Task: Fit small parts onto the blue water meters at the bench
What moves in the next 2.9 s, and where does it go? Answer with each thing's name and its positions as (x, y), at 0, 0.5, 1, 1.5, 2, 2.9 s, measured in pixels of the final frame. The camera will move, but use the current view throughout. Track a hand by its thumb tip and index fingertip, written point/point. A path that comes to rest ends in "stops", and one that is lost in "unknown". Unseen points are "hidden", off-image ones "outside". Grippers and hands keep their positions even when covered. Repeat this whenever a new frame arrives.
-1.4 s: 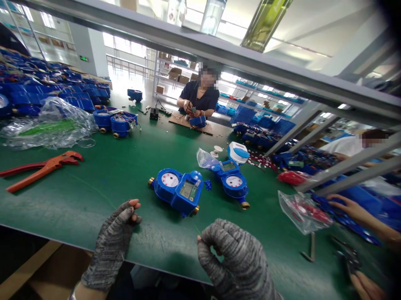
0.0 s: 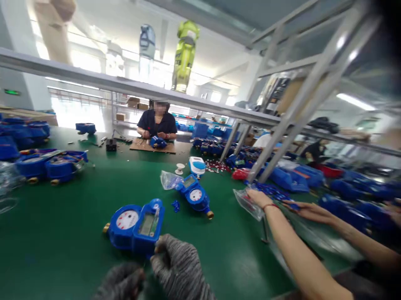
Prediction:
green seal wire with small plastic seal: hidden hidden (175, 285) (170, 291) (170, 292) hidden

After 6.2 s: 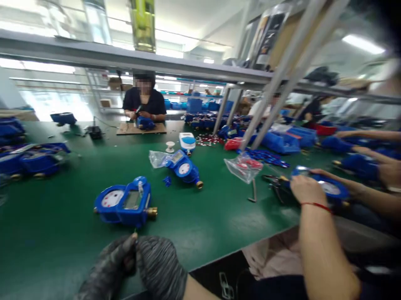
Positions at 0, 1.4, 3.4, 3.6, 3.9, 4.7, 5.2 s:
blue water meter with brass fittings: (124, 203) (121, 207) (101, 210) stops
green seal wire with small plastic seal: (135, 234) (127, 239) (72, 228) stops
green seal wire with small plastic seal: hidden hidden (153, 235) (151, 222) (141, 221) (120, 219) (117, 247)

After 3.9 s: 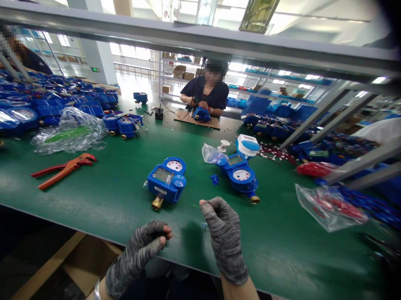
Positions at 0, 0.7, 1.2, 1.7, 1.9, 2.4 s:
green seal wire with small plastic seal: (201, 208) (182, 196) (177, 218) (186, 215) (192, 227) (190, 229)
left hand: (165, 240)/(167, 230) (173, 215)/(169, 204) (166, 246)/(170, 251) (179, 232)/(179, 225) (184, 228)/(180, 224) (182, 225)/(178, 222)
right hand: (201, 201)/(206, 212) (185, 196)/(190, 207) (181, 215)/(181, 210) (194, 225)/(193, 214) (192, 233)/(192, 221) (188, 235)/(189, 224)

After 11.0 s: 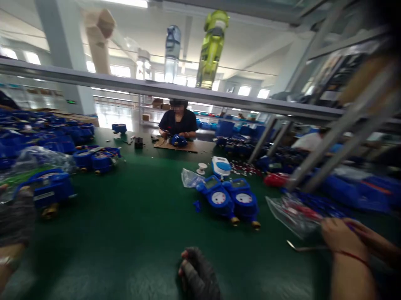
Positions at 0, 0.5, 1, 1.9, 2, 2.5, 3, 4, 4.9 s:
blue water meter with white dial: (216, 197) (218, 194) (205, 205) (171, 235) stops

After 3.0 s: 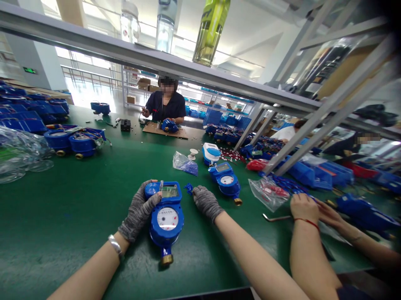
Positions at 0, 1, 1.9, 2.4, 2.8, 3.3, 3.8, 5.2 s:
tiny blue plastic plug: hidden hidden hidden hidden (204, 207) (184, 203) (179, 206) hidden
right hand: (195, 193)/(193, 194) (198, 198)/(195, 199) (201, 202)/(199, 201) (209, 206)/(208, 207) (209, 207)/(207, 207) (188, 204)/(186, 206) (182, 208)/(181, 210) (204, 204)/(202, 205)

